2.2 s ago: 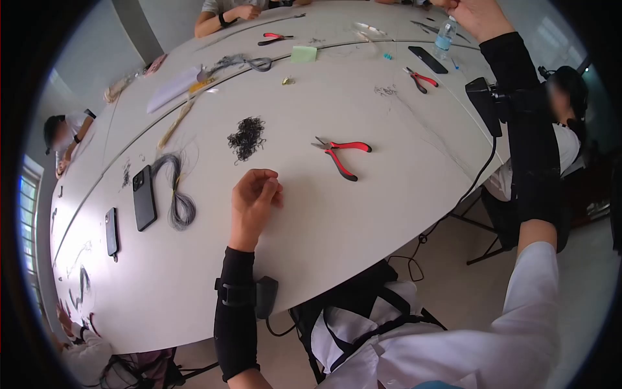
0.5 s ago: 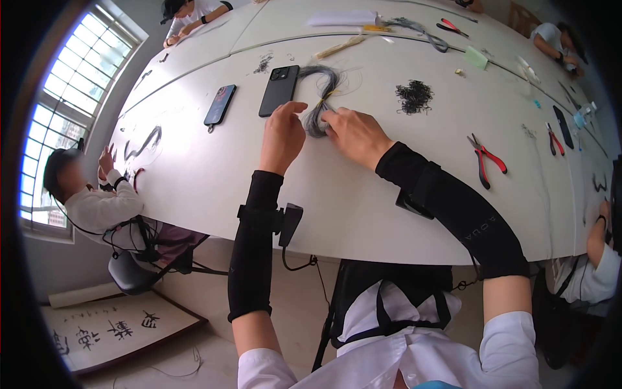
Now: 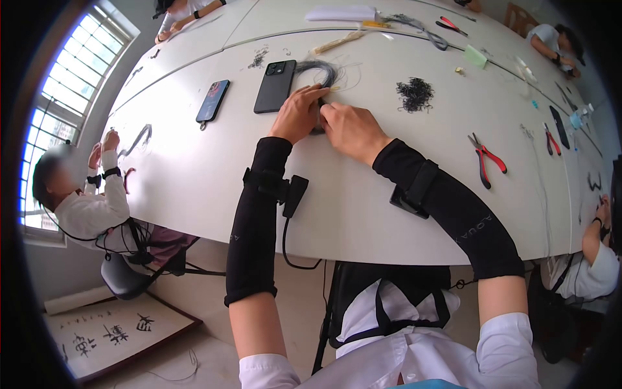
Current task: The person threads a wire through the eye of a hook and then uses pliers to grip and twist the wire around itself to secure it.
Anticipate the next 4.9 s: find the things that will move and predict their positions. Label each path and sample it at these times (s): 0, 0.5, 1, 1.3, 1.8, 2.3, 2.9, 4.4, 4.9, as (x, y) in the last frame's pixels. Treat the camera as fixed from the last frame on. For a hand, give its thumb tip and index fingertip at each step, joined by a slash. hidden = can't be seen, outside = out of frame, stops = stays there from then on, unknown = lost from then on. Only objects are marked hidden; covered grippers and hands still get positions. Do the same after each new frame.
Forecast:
thin gray wire strand: hidden hidden hidden hidden hidden (399, 119) (427, 146) (455, 162) (460, 162)
left hand: (315, 100)/(327, 88) (314, 103)/(328, 90) (313, 102)/(326, 91) (311, 101)/(323, 91) (319, 106)/(325, 92) (313, 102)/(325, 91) (414, 108)/(428, 121) (459, 126)/(453, 125) (450, 120)/(443, 119)
right hand: (327, 122)/(332, 119) (329, 120)/(332, 118) (325, 123)/(329, 120) (321, 135)/(321, 127) (314, 142)/(315, 139) (489, 110)/(478, 106) (437, 154)/(438, 151) (463, 137)/(454, 141) (496, 141)/(491, 121)

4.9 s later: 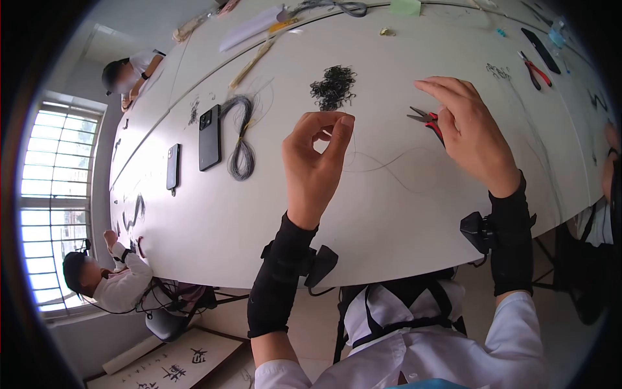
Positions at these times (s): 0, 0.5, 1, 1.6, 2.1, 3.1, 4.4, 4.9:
thin gray wire strand: (384, 165) (388, 164) (391, 169) (385, 168) (388, 173) (387, 175) stops
small black fishing hook: hidden hidden hidden (322, 110) (372, 125) (372, 130) (374, 131) (378, 137)
left hand: (349, 121)/(347, 120) (337, 117)/(339, 110) (314, 116)/(312, 113) (321, 114)/(320, 116) (365, 126)/(370, 128) (367, 128)/(371, 133) (367, 130)/(371, 135) (375, 137)/(373, 146)
right hand: (438, 113)/(422, 87) (396, 107)/(388, 114) (391, 112)/(390, 126) (384, 119)/(386, 130) (379, 126)/(378, 129) (379, 138)/(381, 141) (381, 137)/(380, 140) (385, 132)/(381, 125)

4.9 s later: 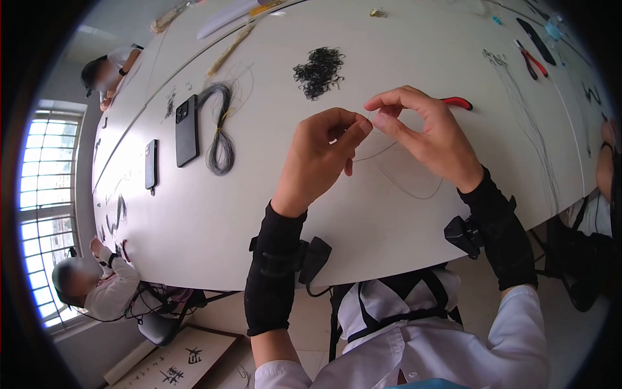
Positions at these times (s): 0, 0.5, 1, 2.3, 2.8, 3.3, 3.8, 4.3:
thin gray wire strand: (381, 169) (378, 181) (376, 172) (336, 181) (365, 173) (376, 174) (371, 162) (374, 168)
small black fishing hook: (371, 123) (374, 127) (364, 119) hidden (365, 133) (383, 138) (365, 133) (365, 136)
left hand: (369, 123)/(366, 133) (367, 121)/(367, 130) (356, 114)/(362, 119) (253, 195)/(253, 190) (351, 142)/(352, 137) (372, 144)/(374, 137) (355, 137)/(354, 132) (358, 140)/(353, 135)
right hand: (381, 117)/(375, 109) (380, 119)/(380, 118) (374, 141)/(373, 133) (425, 119)/(397, 100) (379, 126)/(372, 127) (391, 122)/(377, 120) (384, 115)/(385, 120) (382, 126)/(387, 128)

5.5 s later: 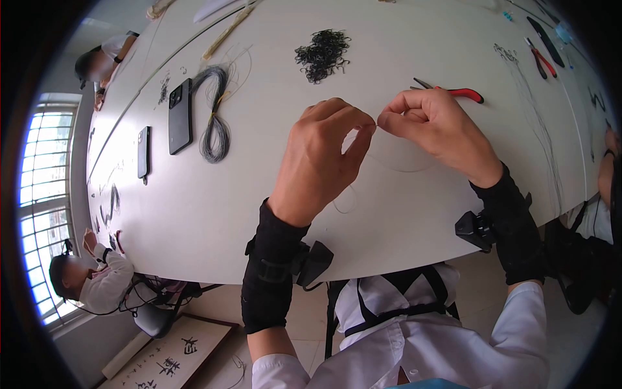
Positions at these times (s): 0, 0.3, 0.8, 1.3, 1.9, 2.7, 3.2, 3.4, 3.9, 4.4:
small black fishing hook: (375, 124) (377, 126) (380, 126) (375, 120) (365, 109) (384, 124) (384, 116) (377, 107) (366, 97) (382, 110)
left hand: (363, 131)/(365, 124) (365, 131)/(368, 123) (367, 133)/(370, 122) (364, 125)/(362, 120) (358, 120)/(357, 112) (372, 133)/(374, 126) (371, 124)/(372, 117) (365, 116)/(363, 108) (355, 105)/(351, 101) (374, 116)/(370, 112)
right hand: (385, 120)/(389, 126) (383, 121)/(387, 130) (384, 123)/(382, 129) (390, 118)/(389, 119) (381, 119)/(381, 122) (388, 110)/(388, 113) (389, 103)/(389, 111) (386, 100)/(385, 109) (380, 122)/(382, 113) (390, 107)/(391, 104)

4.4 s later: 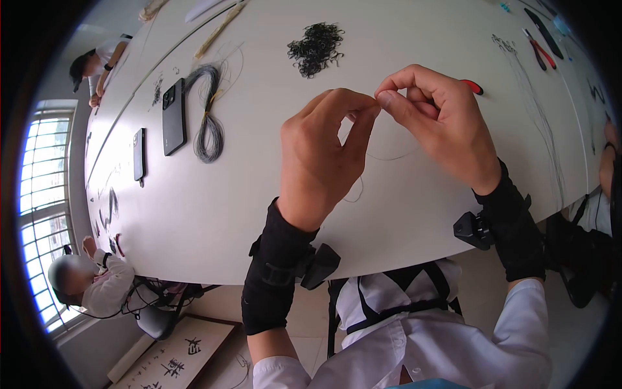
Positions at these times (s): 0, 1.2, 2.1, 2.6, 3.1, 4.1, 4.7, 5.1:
thin gray wire strand: (381, 159) (378, 172) (375, 163) (377, 161) (382, 167) (375, 159) stops
small black fishing hook: (378, 103) (373, 98) (368, 95) (373, 102) (381, 110) (365, 100) (374, 104) (368, 103)
left hand: (370, 109)/(366, 106) (362, 106)/(360, 102) (361, 105)/(355, 99) (362, 115)/(359, 107) (366, 124)/(368, 112) (357, 113)/(353, 104) (367, 115)/(361, 105) (360, 114)/(356, 105)
right hand: (387, 100)/(388, 97) (379, 101)/(376, 107) (393, 96)/(393, 99) (396, 102)/(396, 103) (392, 93)/(389, 101) (393, 107)/(390, 100) (388, 109)/(387, 105) (388, 116)/(385, 106)

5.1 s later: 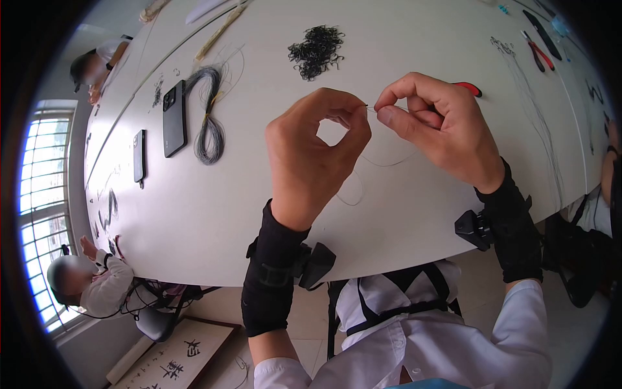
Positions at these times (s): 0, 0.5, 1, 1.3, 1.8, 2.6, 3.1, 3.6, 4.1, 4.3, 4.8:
thin gray wire strand: (377, 164) (383, 166) (382, 175) (380, 177) (378, 167) (377, 169) (377, 170) (377, 165) (377, 164) (377, 164) (383, 165)
small black fishing hook: (367, 105) (384, 118) (383, 113) (375, 104) (372, 102) (374, 106) (373, 108) (367, 103) (371, 104) (367, 100) (379, 110)
left hand: (360, 116)/(356, 107) (373, 128)/(371, 119) (372, 124)/(370, 115) (367, 113)/(363, 105) (363, 112)/(359, 104) (364, 114)/(362, 107) (366, 115)/(364, 111) (360, 111)/(354, 106) (365, 113)/(362, 109) (361, 107)/(357, 105) (369, 116)/(367, 111)
right hand: (387, 118)/(384, 108) (388, 105)/(386, 105) (392, 99)/(386, 107) (384, 105)/(380, 112) (394, 109)/(391, 108) (395, 97)/(392, 104) (395, 96)/(392, 104) (384, 122)/(392, 116) (384, 110)/(386, 110) (383, 118)/(386, 112) (388, 107)/(387, 103)

